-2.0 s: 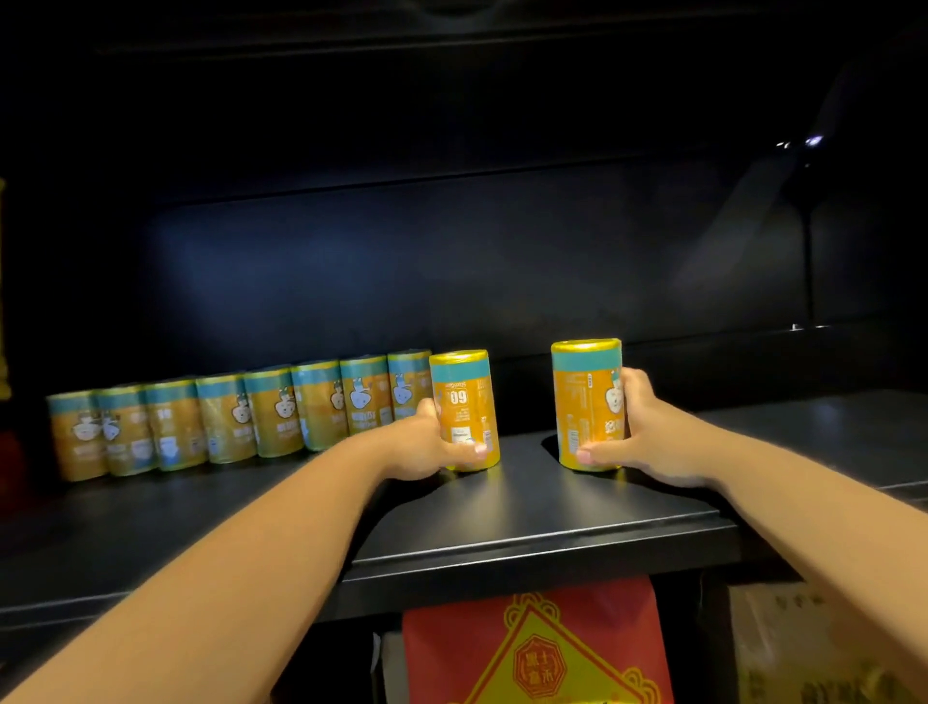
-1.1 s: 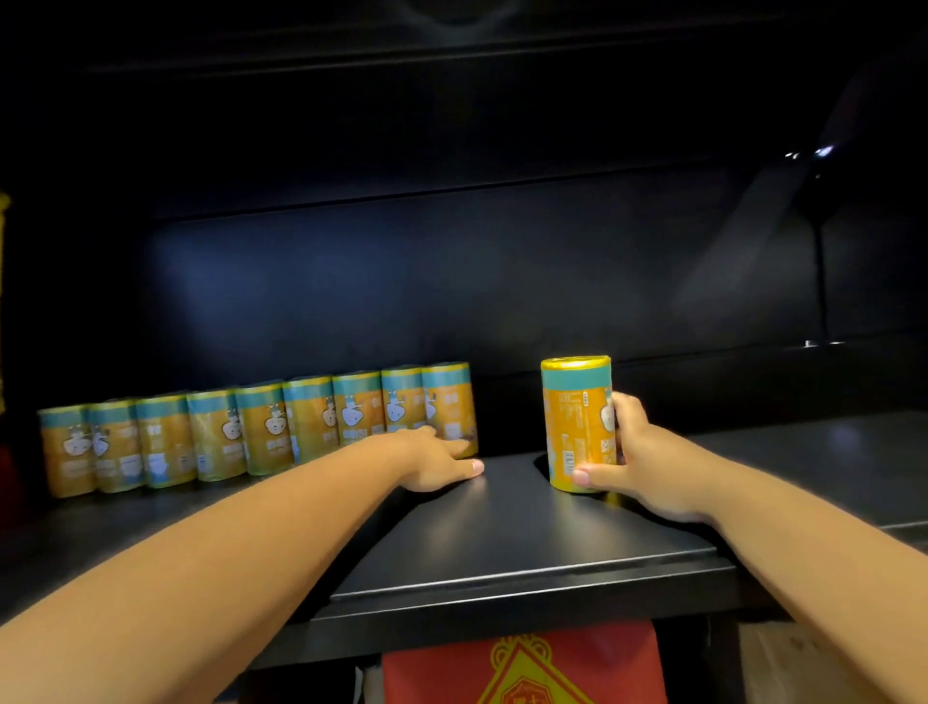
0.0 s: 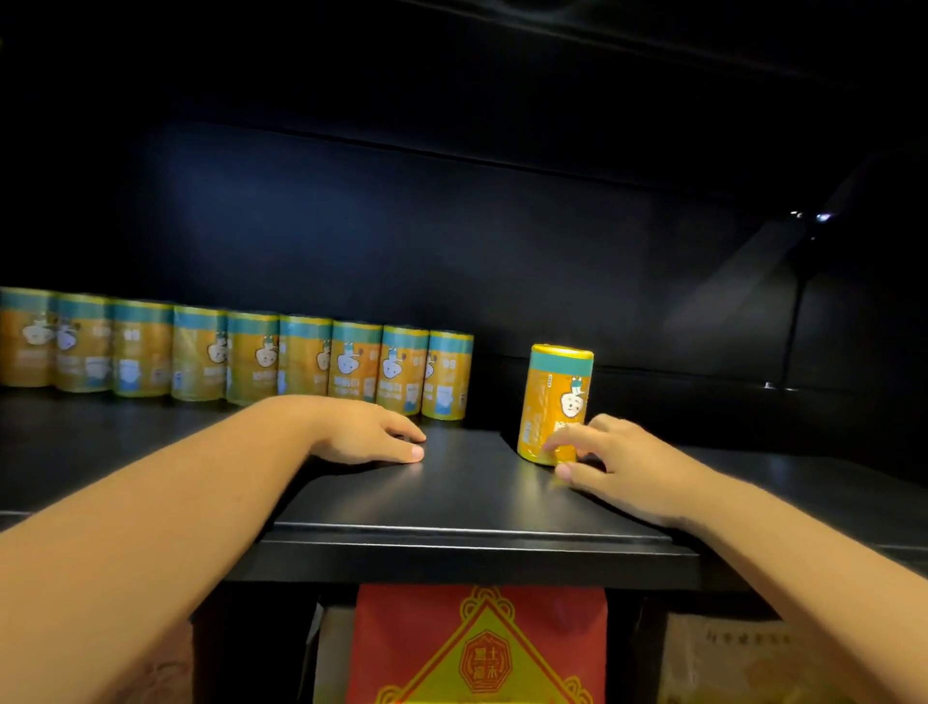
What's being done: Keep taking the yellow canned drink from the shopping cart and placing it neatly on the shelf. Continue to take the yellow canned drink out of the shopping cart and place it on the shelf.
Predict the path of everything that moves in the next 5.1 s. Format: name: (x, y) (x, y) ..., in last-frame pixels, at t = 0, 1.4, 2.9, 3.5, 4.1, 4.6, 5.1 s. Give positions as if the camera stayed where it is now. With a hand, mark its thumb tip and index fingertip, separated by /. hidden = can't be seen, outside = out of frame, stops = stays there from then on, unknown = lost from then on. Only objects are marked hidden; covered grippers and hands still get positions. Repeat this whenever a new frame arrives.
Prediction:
yellow can with teal band: (555, 405) (491, 377) hidden hidden hidden hidden hidden
left hand: (424, 448)/(424, 437) (430, 449)/(429, 440) outside unknown
right hand: (555, 468)/(540, 446) (465, 440)/(484, 414) outside outside unknown

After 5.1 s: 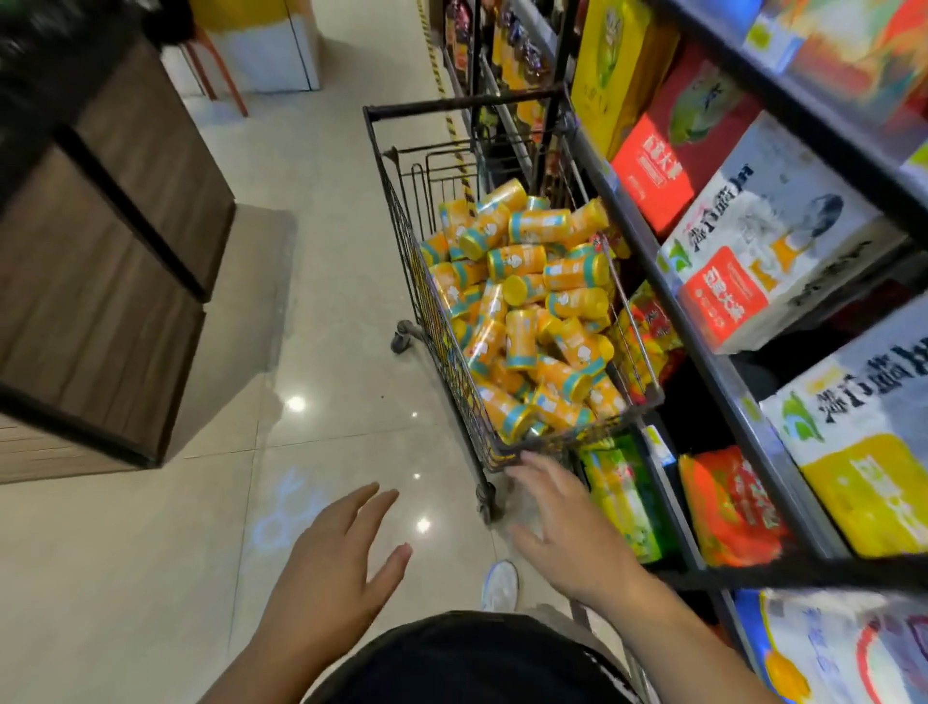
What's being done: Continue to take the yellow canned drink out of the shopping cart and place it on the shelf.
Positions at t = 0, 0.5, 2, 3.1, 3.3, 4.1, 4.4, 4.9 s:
yellow can with teal band: (486, 345) (486, 345) (489, 311) (538, 271) (559, 268) (644, 662) outside hidden
yellow can with teal band: hidden hidden (559, 364) (577, 327) (600, 362) outside outside hidden
left hand: (409, 546)/(394, 484) (474, 411)/(459, 381) (481, 310)/(495, 290) (543, 250)/(544, 279) (561, 238)/(571, 284) (676, 693)/(665, 703) outside unknown
right hand: (507, 518)/(503, 461) (520, 401)/(516, 362) (505, 355)/(532, 359) (609, 308)/(590, 324) (631, 353)/(607, 345) outside outside unknown

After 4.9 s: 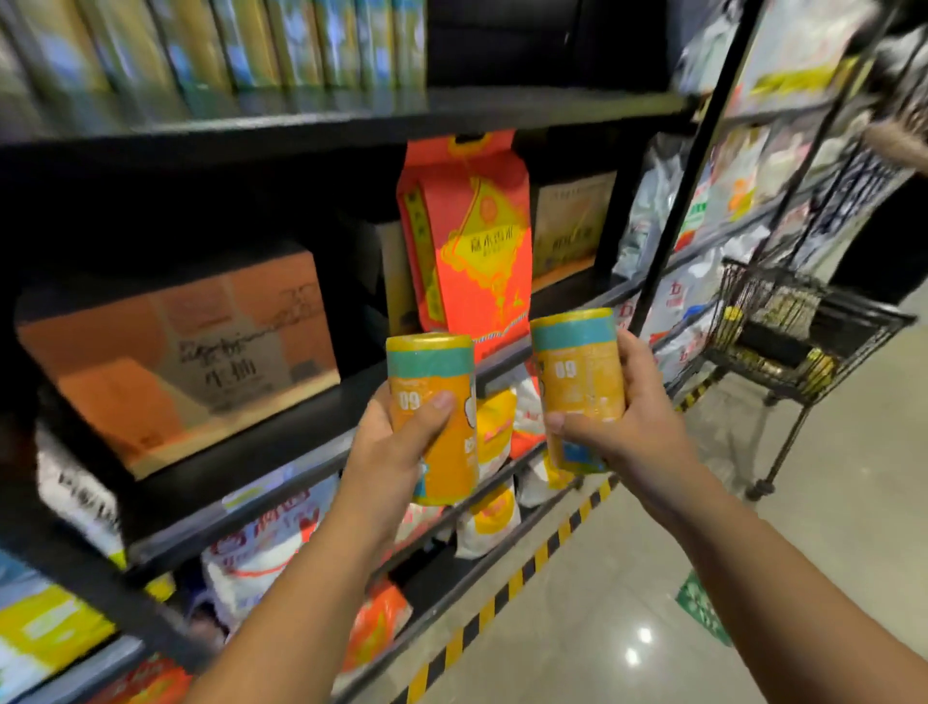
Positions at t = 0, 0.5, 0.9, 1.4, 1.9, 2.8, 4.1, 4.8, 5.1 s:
yellow can with teal band: (434, 420) (481, 148) (494, 45) (497, 59) (471, 59) (471, 52) (447, 48) stops
yellow can with teal band: (580, 390) (598, 177) (615, 98) (599, 57) (560, 59) (548, 50) (550, 50) (551, 48) (523, 44)
left hand: (447, 400)/(436, 375) (506, 117)/(498, 119) outside/(504, 5) (560, 38)/(500, 32) (512, 53)/(480, 34) (496, 89)/(493, 80) (495, 83)/(460, 86) (529, 92)/(505, 87) (531, 88)/(501, 87)
right hand: (550, 422)/(590, 327) (568, 178)/(623, 107) (599, 105)/(650, 24) (602, 68)/outside (567, 74)/(575, 31) (558, 89)/(539, 62) (562, 88)/(542, 73) (572, 76)/(540, 79) (539, 81)/(507, 77)

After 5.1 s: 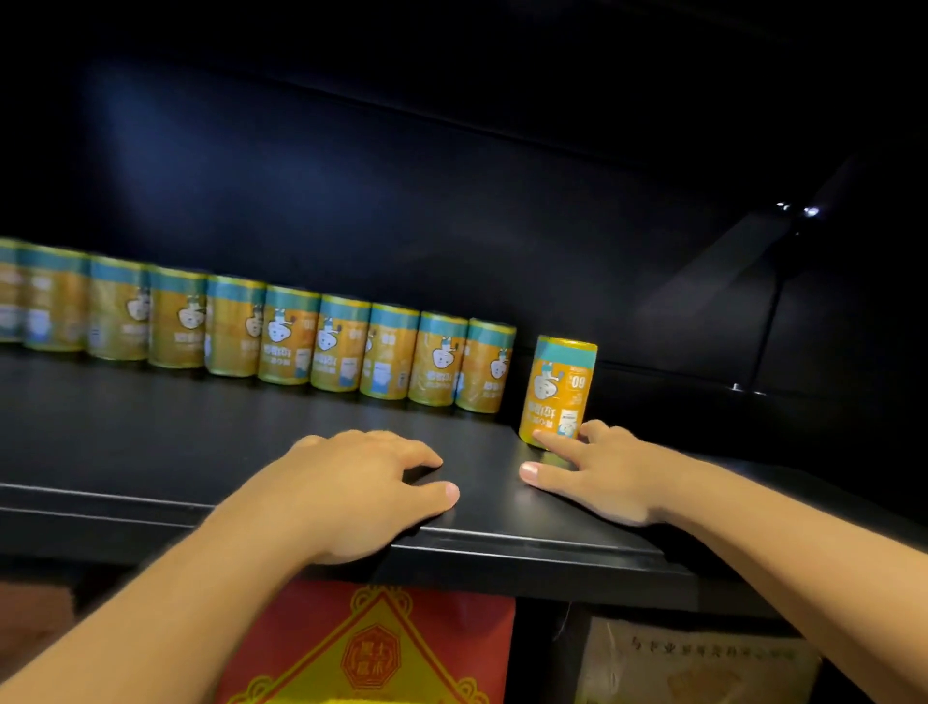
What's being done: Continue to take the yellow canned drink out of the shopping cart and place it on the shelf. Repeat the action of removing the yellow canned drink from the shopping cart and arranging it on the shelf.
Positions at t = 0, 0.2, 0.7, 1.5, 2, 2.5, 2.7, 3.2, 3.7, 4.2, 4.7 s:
yellow can with teal band: (558, 392) (536, 382) (529, 372) (534, 380) (534, 380) hidden hidden hidden hidden hidden hidden
left hand: (463, 481)/(452, 451) (457, 482)/(440, 460) (452, 473)/(435, 452) (455, 492)/(448, 473) outside unknown
right hand: (523, 462)/(531, 427) (491, 440)/(516, 413) (473, 420)/(514, 401) (629, 605)/(626, 520) outside unknown

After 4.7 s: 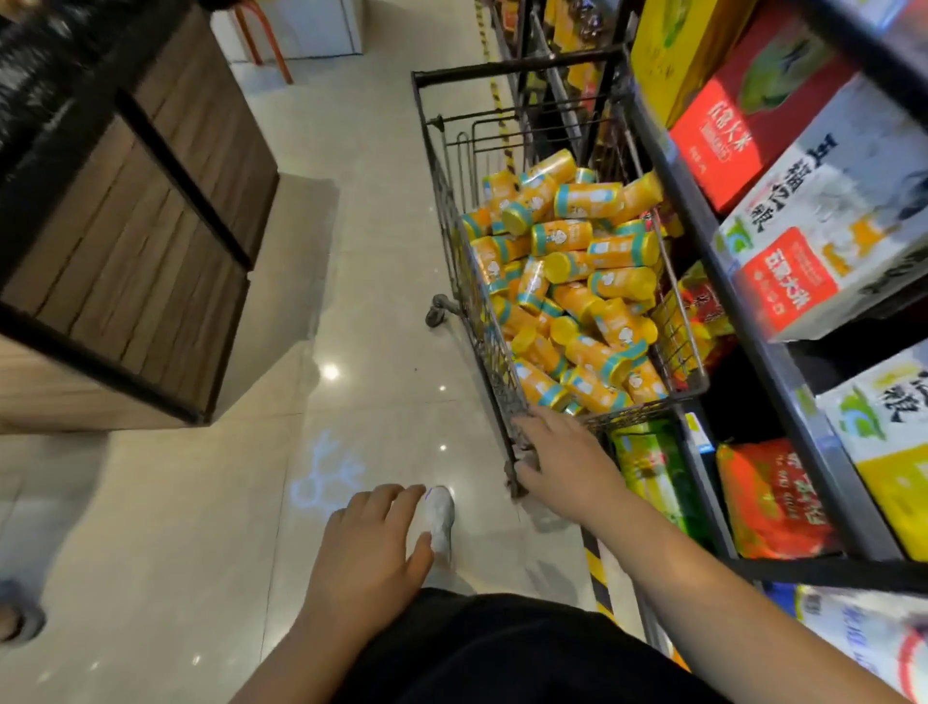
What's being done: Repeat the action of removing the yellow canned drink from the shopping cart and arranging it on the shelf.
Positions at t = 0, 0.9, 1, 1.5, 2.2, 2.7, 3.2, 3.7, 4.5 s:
yellow can with teal band: (624, 250) (624, 250) (624, 250) (624, 250) (627, 250) (621, 274) (609, 269) (605, 274) (694, 498)
yellow can with teal band: (621, 329) (621, 329) (621, 329) (614, 328) (626, 322) (680, 320) (678, 320) (672, 311) outside
left hand: (423, 542)/(418, 506) (564, 307)/(558, 299) (566, 298)/(557, 291) (566, 293)/(551, 287) (619, 250)/(622, 231) (629, 276)/(643, 246) (645, 225)/(627, 245) (630, 222)/(636, 255) (755, 502)/(753, 502)
right hand: (517, 461)/(516, 416) (641, 354)/(650, 334) (644, 328)/(650, 321) (611, 336)/(632, 328) (619, 334)/(644, 325) (710, 299)/(675, 311) (677, 296)/(666, 314) (667, 283)/(673, 304) outside/(763, 681)

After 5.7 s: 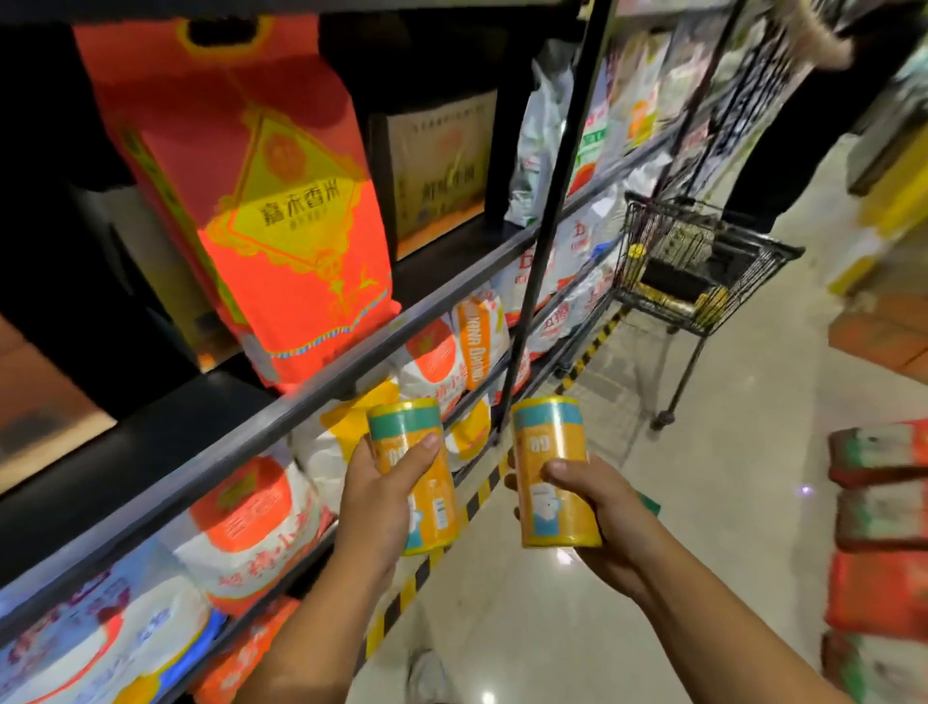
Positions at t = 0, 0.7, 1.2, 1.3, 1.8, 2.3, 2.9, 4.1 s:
yellow can with teal band: (416, 476) (470, 294) (529, 120) (536, 80) outside outside outside outside
yellow can with teal band: (554, 472) (558, 280) (593, 106) (597, 68) outside outside outside outside
left hand: (446, 440)/(420, 423) (498, 269)/(471, 268) (557, 98)/(511, 98) (565, 61)/(517, 53) outside outside outside outside
right hand: (542, 479)/(523, 449) (562, 268)/(527, 276) (611, 79)/(557, 97) (619, 42)/(559, 56) outside outside outside outside

